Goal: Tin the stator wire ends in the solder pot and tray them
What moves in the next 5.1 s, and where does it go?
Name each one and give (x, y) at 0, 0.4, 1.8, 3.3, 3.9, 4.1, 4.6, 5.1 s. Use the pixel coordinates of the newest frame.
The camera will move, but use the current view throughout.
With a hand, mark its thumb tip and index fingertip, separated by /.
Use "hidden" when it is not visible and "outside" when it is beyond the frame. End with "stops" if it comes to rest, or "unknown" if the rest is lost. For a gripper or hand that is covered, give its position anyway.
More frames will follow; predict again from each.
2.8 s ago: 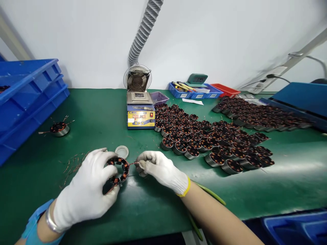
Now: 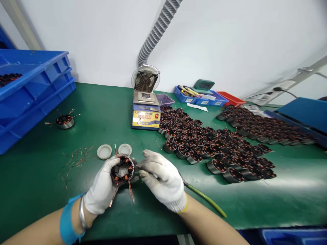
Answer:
copper-wound stator with wire leads: (123, 170) (122, 168) (118, 164) (93, 147) (96, 146) (103, 147) (104, 155) (111, 154)
left hand: (120, 158)/(126, 156) (120, 158)/(123, 153) (106, 139)/(119, 161) (115, 155)/(87, 138) (115, 151)/(90, 137) (76, 139)/(95, 138) (92, 136)/(111, 145) (100, 137)/(113, 144)
right hand: (142, 172)/(139, 169) (141, 164)/(138, 165) (87, 151)/(97, 149) (114, 160)/(113, 152) (121, 152)/(117, 150) (120, 142)/(119, 140) (117, 147)/(116, 148) (127, 139)/(122, 141)

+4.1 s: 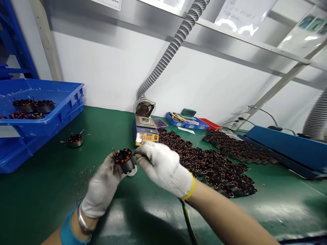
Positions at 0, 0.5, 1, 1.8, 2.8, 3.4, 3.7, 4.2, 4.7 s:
copper-wound stator with wire leads: (125, 161) (127, 167) (131, 166) (119, 165) (129, 157) (126, 174) (124, 177) (126, 186) (126, 197)
left hand: (108, 153)/(116, 153) (114, 152)/(129, 159) (118, 153)/(129, 160) (128, 170)/(113, 149) (115, 153)/(128, 159) (120, 154)/(132, 167) (121, 160)/(132, 163) (127, 163)/(130, 171) unknown
right hand: (140, 156)/(137, 155) (141, 159)/(139, 160) (146, 153)/(141, 155) (155, 137)/(152, 138) (137, 141)/(136, 147) (130, 153)/(129, 157) (148, 136)/(145, 136) (129, 164)/(129, 166) (136, 173)/(133, 173)

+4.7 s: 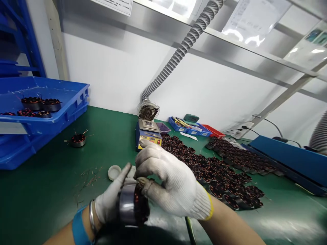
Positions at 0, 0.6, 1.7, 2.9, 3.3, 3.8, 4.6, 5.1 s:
copper-wound stator with wire leads: (133, 205) (138, 204) (133, 173) (144, 203) (152, 178) (153, 181) (149, 171) (144, 169)
right hand: (143, 179)/(141, 179) (148, 179)/(145, 182) (135, 193)/(139, 166) (153, 195)/(131, 189) (161, 170)/(147, 170) (161, 171)/(145, 172) (154, 162)/(145, 163) (136, 161)/(138, 164)

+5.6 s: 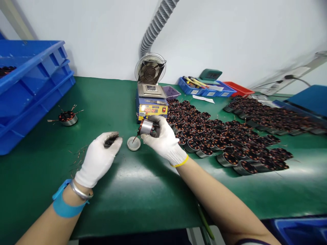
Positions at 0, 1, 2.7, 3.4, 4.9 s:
copper-wound stator with wire leads: (149, 127) (158, 70) hidden (147, 143) outside
left hand: (122, 137)/(119, 134) (130, 150)/(129, 142) (129, 154)/(131, 146) (141, 163)/(134, 140) outside
right hand: (142, 134)/(148, 117) (154, 74)/(162, 59) unknown

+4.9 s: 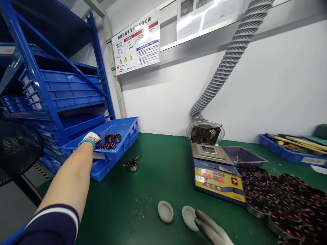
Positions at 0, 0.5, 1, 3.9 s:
copper-wound stator with wire leads: (132, 165) (132, 165) (132, 165) (186, 212)
left hand: (103, 135)/(99, 135) (103, 125)/(103, 125) (135, 169)/(131, 167) (199, 223)/(175, 197)

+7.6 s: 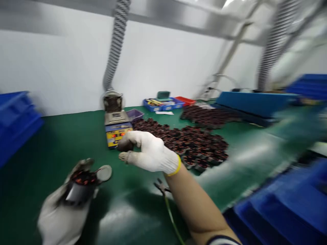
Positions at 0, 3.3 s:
copper-wound stator with wire leads: (82, 188) (94, 189)
left hand: (66, 180)/(78, 167) (80, 173)/(100, 174)
right hand: (120, 155)/(119, 149) (117, 135)/(116, 137)

